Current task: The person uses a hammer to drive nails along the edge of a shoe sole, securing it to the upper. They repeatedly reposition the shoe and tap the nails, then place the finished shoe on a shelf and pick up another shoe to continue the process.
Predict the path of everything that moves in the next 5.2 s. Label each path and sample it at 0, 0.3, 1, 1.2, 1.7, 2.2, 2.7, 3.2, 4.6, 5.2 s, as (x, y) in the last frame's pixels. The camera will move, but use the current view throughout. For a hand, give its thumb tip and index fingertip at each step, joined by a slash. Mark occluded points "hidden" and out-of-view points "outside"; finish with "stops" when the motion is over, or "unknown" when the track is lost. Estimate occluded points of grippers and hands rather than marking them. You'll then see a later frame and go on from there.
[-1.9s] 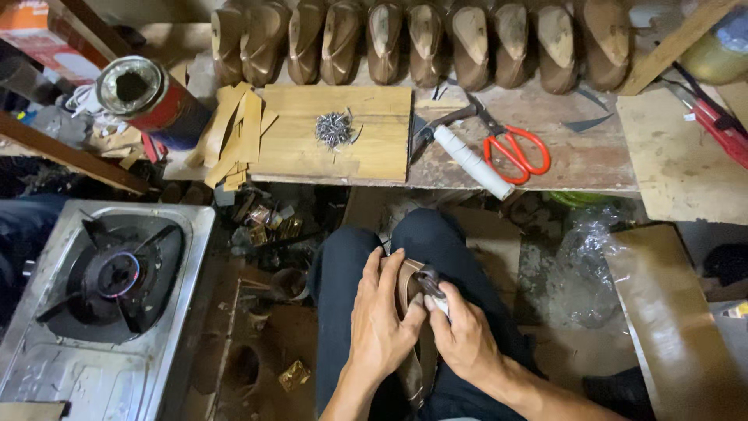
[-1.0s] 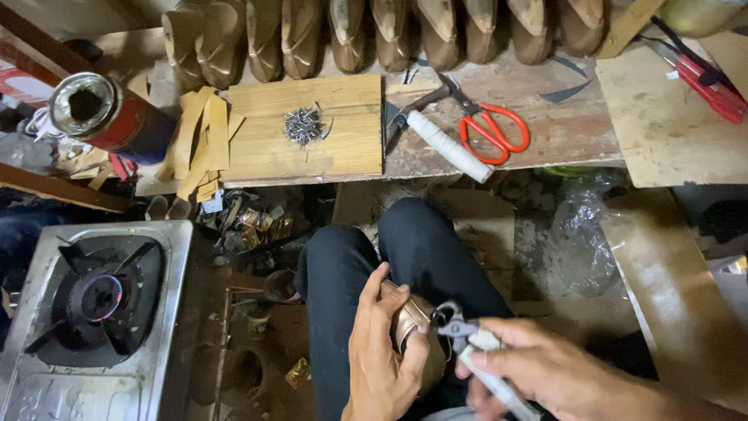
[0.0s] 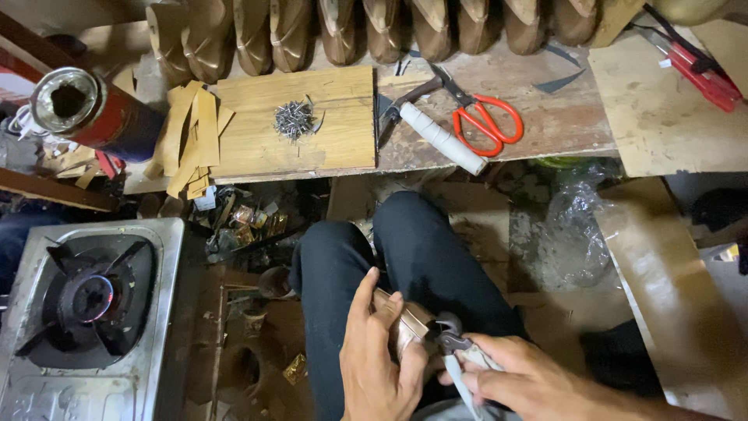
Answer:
brown shoe on a wooden last: (409, 333) (420, 346) (418, 333) (420, 326) (431, 325) (402, 337) (372, 347) (404, 306) (436, 334) (475, 368)
metal lasting pincers with white handles: (463, 357) (484, 357) (470, 348) (474, 343) (488, 352) (477, 351) (486, 377) (481, 344) (510, 330) (556, 364)
left hand: (410, 338)/(395, 299) (429, 352)/(408, 306) (424, 338)/(399, 291) (428, 333)/(396, 281) (443, 346)/(411, 281) (399, 334)/(380, 278) (372, 358)/(351, 322) (413, 327)/(387, 266) (427, 317)/(423, 287) (440, 376)/(454, 355)
right hand: (469, 380)/(442, 364) (486, 375)/(470, 383) (467, 362)/(454, 362) (474, 354)/(456, 354) (479, 359)/(482, 362) (492, 366)/(469, 333) (492, 388)/(477, 357) (489, 364)/(467, 346) (500, 341)/(485, 314) (553, 399)/(531, 352)

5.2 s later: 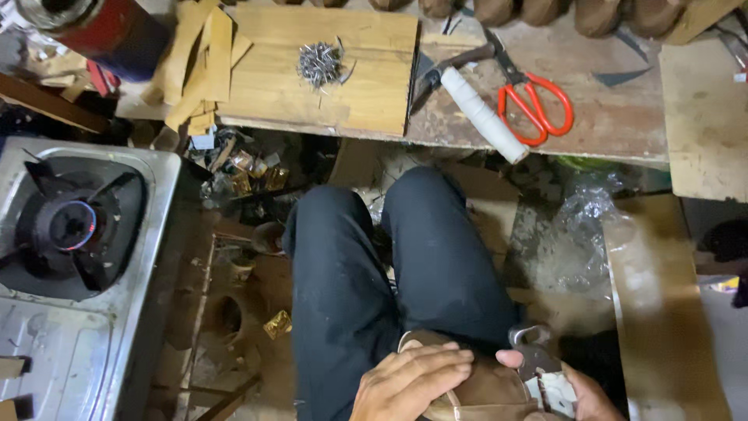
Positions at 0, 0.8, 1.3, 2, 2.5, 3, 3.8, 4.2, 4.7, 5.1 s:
brown shoe on a wooden last: (479, 389) (479, 374) (321, 243) outside outside outside (354, 214) (385, 223) (385, 223) (392, 224)
metal lasting pincers with white handles: (546, 380) (566, 344) (477, 214) (374, 196) (370, 198) (370, 200) (443, 268) (418, 273) (414, 264) (422, 274)
left hand: (440, 391)/(458, 371) (447, 398)/(449, 346) (319, 330)/(315, 249) (42, 202)/outside (28, 260)/outside (31, 253)/outside (320, 249)/(313, 210) (373, 257)/(368, 213) (363, 259)/(368, 214) (393, 243)/(392, 203)
right hand: (537, 414)/(521, 363) (541, 348)/(529, 306) (464, 212)/(456, 189) (365, 203)/(372, 189) (362, 205)/(362, 187) (365, 207)/(363, 188) (437, 276)/(428, 260) (418, 281)/(406, 262) (426, 282)/(422, 251) (418, 288)/(414, 269)

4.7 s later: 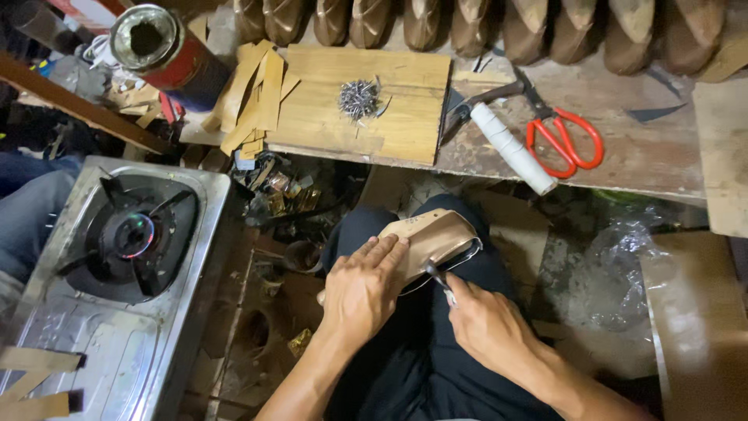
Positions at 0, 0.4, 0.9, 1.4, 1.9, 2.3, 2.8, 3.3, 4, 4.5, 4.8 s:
brown shoe on a wooden last: (418, 248) (426, 250) (422, 245) (404, 257) (408, 256) (410, 252) (412, 250) (414, 247) (410, 254) stops
metal lasting pincers with white handles: (445, 290) (453, 300) (463, 279) (438, 326) (410, 323) (406, 313) (411, 313) (449, 305) (409, 322) (405, 311) (414, 317)
left hand: (396, 282)/(403, 239) (426, 268)/(426, 229) (403, 268)/(410, 221) (354, 272)/(361, 250) (362, 309)/(362, 275) (374, 285)/(376, 251) (387, 280)/(383, 259) (384, 291)/(379, 245) (369, 324)/(372, 256) (371, 301)/(372, 253) (382, 292)/(381, 258)
right hand: (457, 308)/(453, 277) (449, 314)/(445, 295) (452, 287)/(458, 287) (439, 332)/(427, 331) (418, 337)/(405, 302) (412, 324)/(411, 306) (418, 327)/(413, 310) (435, 301)/(437, 293) (425, 340)/(406, 294) (442, 323)/(412, 287) (435, 334)/(411, 295)

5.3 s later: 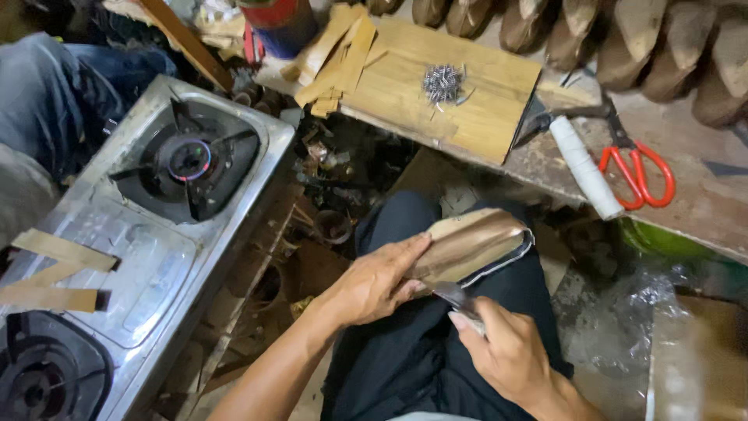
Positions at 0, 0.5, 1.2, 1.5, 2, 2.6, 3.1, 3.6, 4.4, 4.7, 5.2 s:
brown shoe on a wooden last: (459, 251) (456, 250) (455, 247) (455, 247) (506, 250) (463, 253) (472, 259) (475, 255) (490, 250) (490, 255) (500, 255)
metal lasting pincers with white handles: (465, 312) (462, 291) (459, 315) (444, 313) (443, 348) (457, 329) (466, 322) (456, 313) (479, 315) (502, 317) (500, 302)
left hand: (416, 290)/(424, 236) (414, 288)/(425, 233) (410, 293)/(424, 233) (405, 299)/(423, 235) (526, 250)/(540, 202) (414, 306)/(428, 257) (424, 303)/(443, 257) (446, 280)/(454, 242) (471, 268)/(479, 228) (464, 281)/(475, 238) (487, 268)/(488, 234)
right hand: (456, 319)/(461, 303) (464, 302)/(474, 300) (448, 309)/(457, 302) (442, 325)/(459, 327) (445, 353)/(453, 348) (461, 339)/(451, 325) (468, 341)/(469, 299) (458, 334)/(461, 300) (478, 320)/(463, 304) (495, 319)/(480, 301) (500, 311)/(500, 294)

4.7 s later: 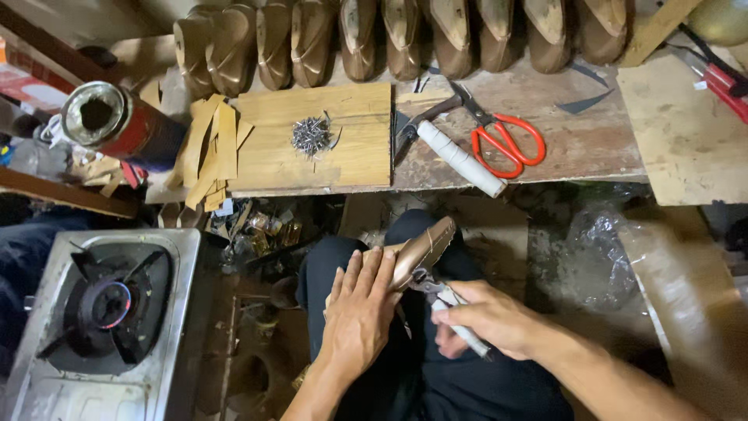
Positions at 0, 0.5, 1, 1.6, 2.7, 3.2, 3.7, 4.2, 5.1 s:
brown shoe on a wooden last: (407, 260) (417, 255) (408, 255) (403, 257) (396, 281) (381, 268) (382, 263) (387, 266) (397, 322)
metal lasting pincers with white handles: (449, 308) (440, 295) (429, 286) (428, 269) (409, 347) (415, 335) (402, 304) (429, 268) (461, 320)
left hand: (395, 294)/(387, 251) (410, 272)/(400, 240) (399, 282)/(388, 229) (395, 282)/(387, 228) (361, 348)/(357, 314) (331, 320)/(331, 290) (328, 315)/(332, 283) (332, 315)/(335, 283) (291, 321)/(288, 281)
right hand: (441, 314)/(426, 301) (443, 304)/(437, 288) (430, 299)/(438, 297) (433, 277)/(440, 280) (411, 360)/(404, 344) (378, 335)/(377, 316) (398, 314)/(404, 308) (435, 277)/(436, 281) (479, 337)/(429, 341)

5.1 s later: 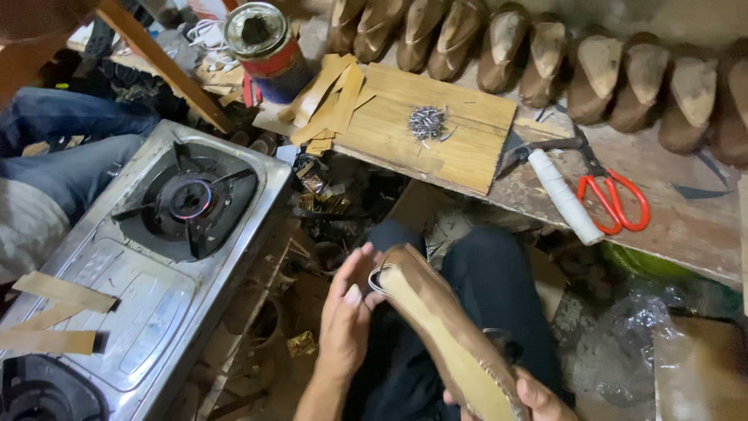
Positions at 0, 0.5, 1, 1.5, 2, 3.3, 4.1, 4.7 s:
brown shoe on a wooden last: (444, 333) (277, 206) (177, 175) (187, 190) (411, 324) (477, 379) (472, 383) (474, 390)
metal lasting pincers with white handles: (510, 357) (349, 222) (224, 181) (254, 196) (490, 371) (506, 353) (508, 349) (495, 356)
left hand: (367, 292)/(372, 256) (392, 295)/(392, 281) (369, 296)/(374, 283) (348, 287)/(359, 265) (374, 284)/(335, 235) (484, 318)/(481, 288) (479, 312)/(479, 291) (479, 314)/(478, 298)
right hand: (529, 380)/(466, 364) (337, 243)/(329, 241) (223, 223)/(218, 161) (241, 240)/(244, 172) (469, 342)/(461, 333) (501, 363)/(505, 321) (507, 359)/(504, 317) (500, 377)/(504, 320)

